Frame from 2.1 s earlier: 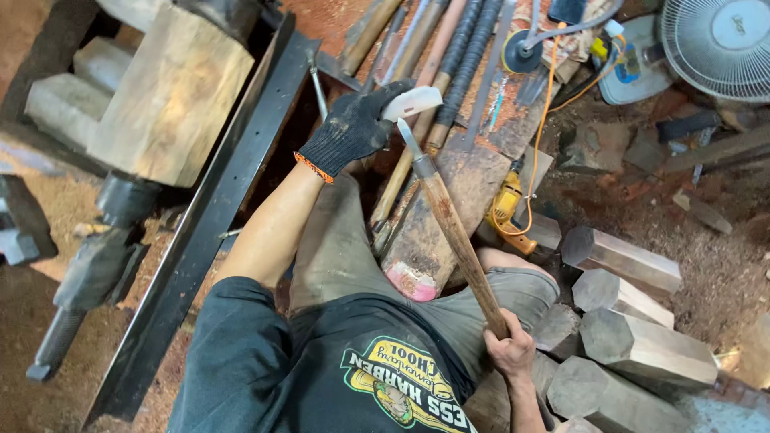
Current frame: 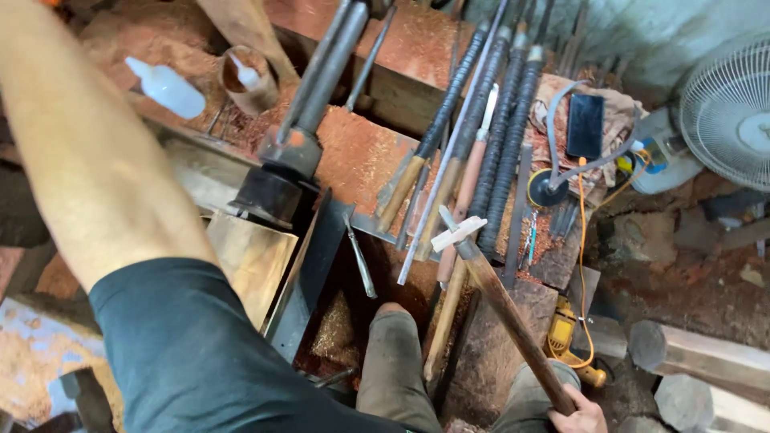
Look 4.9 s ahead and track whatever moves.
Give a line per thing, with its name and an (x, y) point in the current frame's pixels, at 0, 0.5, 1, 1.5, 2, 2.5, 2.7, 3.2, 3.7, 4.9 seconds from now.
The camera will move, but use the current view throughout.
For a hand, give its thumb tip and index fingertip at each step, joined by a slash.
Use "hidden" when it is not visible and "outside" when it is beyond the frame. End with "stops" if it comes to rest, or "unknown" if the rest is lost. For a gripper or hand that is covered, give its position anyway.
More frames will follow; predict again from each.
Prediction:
long wooden-handled turning chisel: (517, 331) (488, 331) (495, 312) (466, 353) (450, 383) (442, 386) (440, 384) (438, 381) stops
white plastic chip guard: (458, 233) (421, 233) (416, 227) (350, 284) (294, 330) (279, 339) (275, 339) (274, 333) (271, 340) (269, 339)
right hand: (548, 410)/(549, 395) (526, 399)/(532, 385) (539, 377)/(543, 363) (518, 386)/(519, 365) (485, 400)/(486, 380) (473, 404)/(473, 385) (471, 404)/(471, 386) (469, 403)/(468, 380) stops

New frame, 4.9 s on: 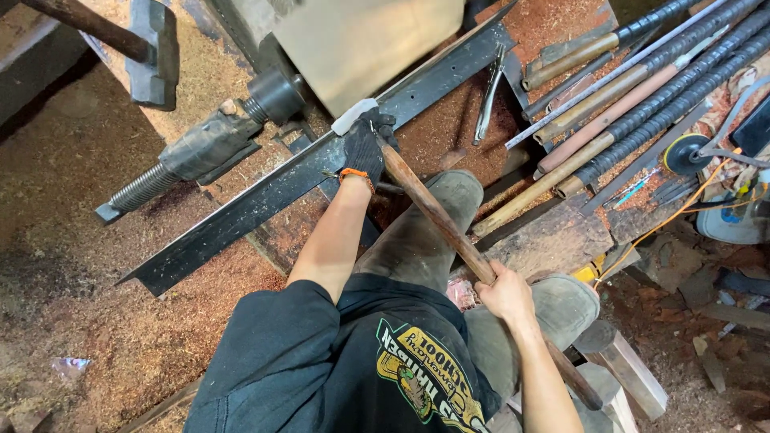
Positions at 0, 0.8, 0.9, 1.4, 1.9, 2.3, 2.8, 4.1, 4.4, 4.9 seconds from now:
long wooden-handled turning chisel: (469, 254) (503, 223) (506, 218) (527, 201) (536, 192) (542, 190) (533, 200) (468, 252) (466, 253) (469, 243)
white plastic chip guard: (354, 115) (415, 72) (421, 66) (444, 50) (462, 39) (474, 35) (460, 45) (349, 113) (339, 117) (351, 105)
left hand: (369, 108)/(383, 117) (419, 79)/(431, 82) (421, 75)/(434, 77) (436, 69)/(446, 73) (457, 59)/(469, 65) (474, 53)/(481, 57) (458, 60)/(468, 63) (369, 112)/(386, 112) (356, 119)/(376, 117) (361, 105)/(377, 104)
right hand: (479, 285)/(485, 271) (493, 270)/(503, 261) (495, 267)/(505, 258) (511, 253)/(518, 249) (516, 250)/(521, 244) (519, 248)/(525, 241) (515, 253)/(524, 241) (478, 282)/(483, 268) stops

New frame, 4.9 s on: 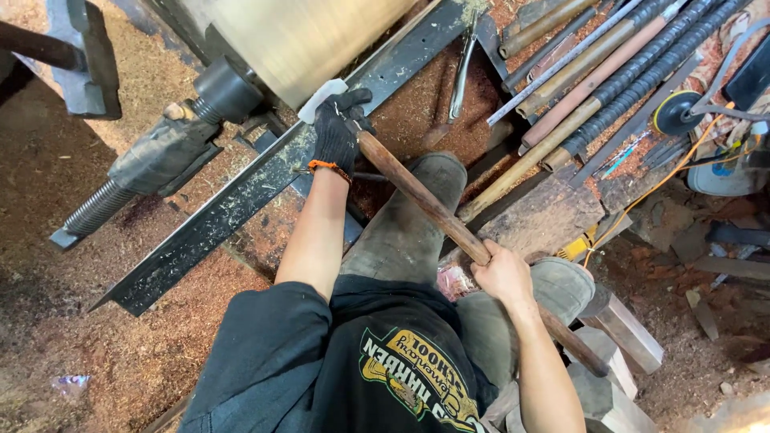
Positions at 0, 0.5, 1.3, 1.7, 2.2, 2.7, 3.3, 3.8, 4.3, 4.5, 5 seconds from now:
long wooden-handled turning chisel: (467, 242) (443, 267) (431, 263) (478, 272) (538, 312) (555, 363) stops
white plastic chip guard: (321, 99) (337, 148) (328, 176) (359, 161) (550, 149) (585, 212) stops
metal locking pliers: (462, 75) (462, 75) (469, 69) (494, 119) (556, 262) (528, 268) (481, 267) (463, 308) (418, 341) (399, 363) (408, 363)
left hand: (335, 91)/(352, 88) (368, 156)/(380, 147) (358, 185)/(360, 181) (376, 165)/(391, 163) (554, 161)/(557, 165) (542, 209)/(544, 210) (500, 281)/(509, 269) (480, 336)/(480, 337) (419, 367)/(440, 361) (395, 365)/(415, 348) (405, 379)/(418, 352)
right hand: (475, 266)/(481, 248) (489, 202)/(493, 220) (459, 69)/(463, 100) (515, 136)/(519, 150) (543, 315)/(539, 298) (526, 339)/(522, 313) (507, 319)/(503, 306) (499, 367)/(459, 367) (473, 363)/(434, 345) (456, 362)/(432, 356) (456, 381)/(426, 349)

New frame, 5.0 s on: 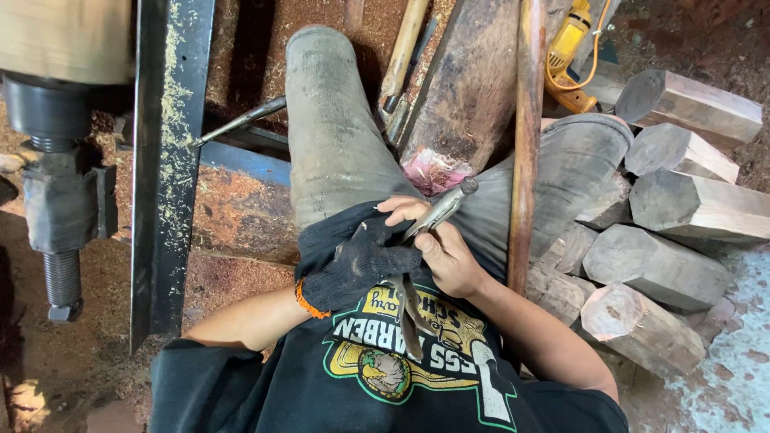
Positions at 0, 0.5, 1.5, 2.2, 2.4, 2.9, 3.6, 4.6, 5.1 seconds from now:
metal locking pliers: (415, 247) (418, 209) (405, 216) (404, 218) (407, 217) (408, 221) (425, 185) outside outside
left hand: (403, 263)/(412, 231) (423, 224)/(393, 177) (386, 140)/(412, 112) (390, 136)/(401, 121) (395, 138)/(425, 128) (395, 149)/(409, 136) (375, 149)/(401, 150) outside outside
right hand: (420, 239)/(391, 224) (428, 206)/(392, 211) (409, 204)/(400, 213) (407, 204)/(395, 214) (406, 201)/(395, 211) (410, 212)/(397, 220) (405, 148)/(400, 151) outside outside

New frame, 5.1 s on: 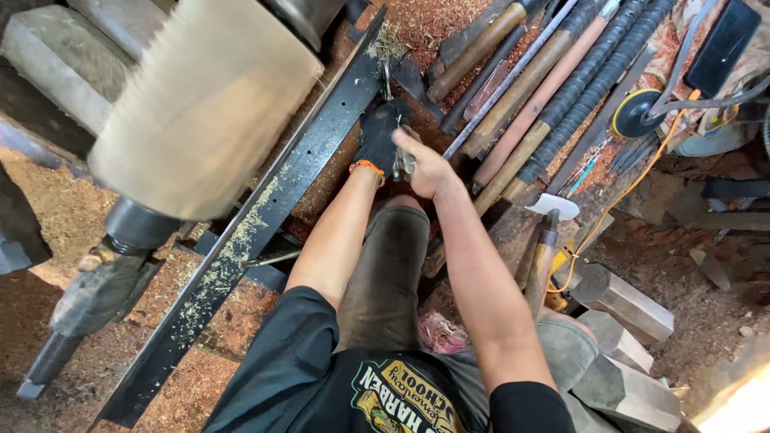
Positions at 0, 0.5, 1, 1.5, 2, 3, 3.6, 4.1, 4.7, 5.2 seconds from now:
long wooden-handled turning chisel: (534, 301) (534, 301) (534, 301) (534, 301) (534, 301) (534, 301) (534, 301) (534, 301) (534, 301) (526, 328)
metal locking pliers: (396, 126) (400, 114) (410, 119) (401, 117) (408, 116) (413, 103) (406, 104) (403, 103) (420, 149) (415, 136)
left hand: (398, 113)/(404, 114) (413, 123)/(412, 115) (428, 133)/(434, 130) (429, 125)/(430, 127) (424, 131)/(426, 126) (429, 116)/(429, 121) (425, 115)/(423, 125) (421, 115)/(420, 118) (418, 150)/(425, 134) (543, 279)/(541, 280)
right hand: (404, 130)/(389, 127) (401, 149)/(405, 124) (414, 160)/(413, 146) (416, 156)/(415, 154) (414, 165)/(410, 151) (423, 145)/(443, 135) (415, 148)/(416, 135) (411, 141)/(425, 127) (435, 225)/(458, 188) (517, 369)/(537, 362)

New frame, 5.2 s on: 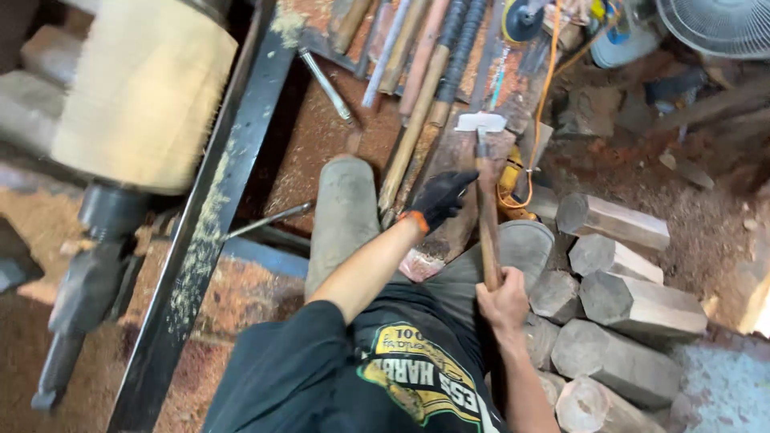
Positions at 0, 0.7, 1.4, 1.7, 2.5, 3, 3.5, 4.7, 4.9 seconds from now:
long wooden-handled turning chisel: (490, 247) (397, 236) (385, 242) (385, 242) (380, 245) (379, 244) (379, 235) (397, 197) (400, 188)
white plastic chip guard: (480, 123) (238, 148) (217, 165) (218, 166) (213, 177) (211, 179) (219, 160) (242, 113) (246, 104)
left hand: (470, 173)/(472, 178) (228, 161)/(245, 153) (207, 169)/(216, 163) (208, 168)/(216, 162) (202, 177)/(208, 169) (202, 178)/(207, 174) (210, 159)/(220, 155) (236, 99)/(248, 97) (240, 89)/(246, 82)
right hand: (484, 281)/(502, 269) (487, 283)/(496, 273) (467, 270)/(477, 265) (464, 268)/(477, 266) (463, 268)/(476, 268) (460, 266)/(474, 267) (464, 265)/(477, 266) (481, 234)/(489, 232) (482, 228)/(493, 230)

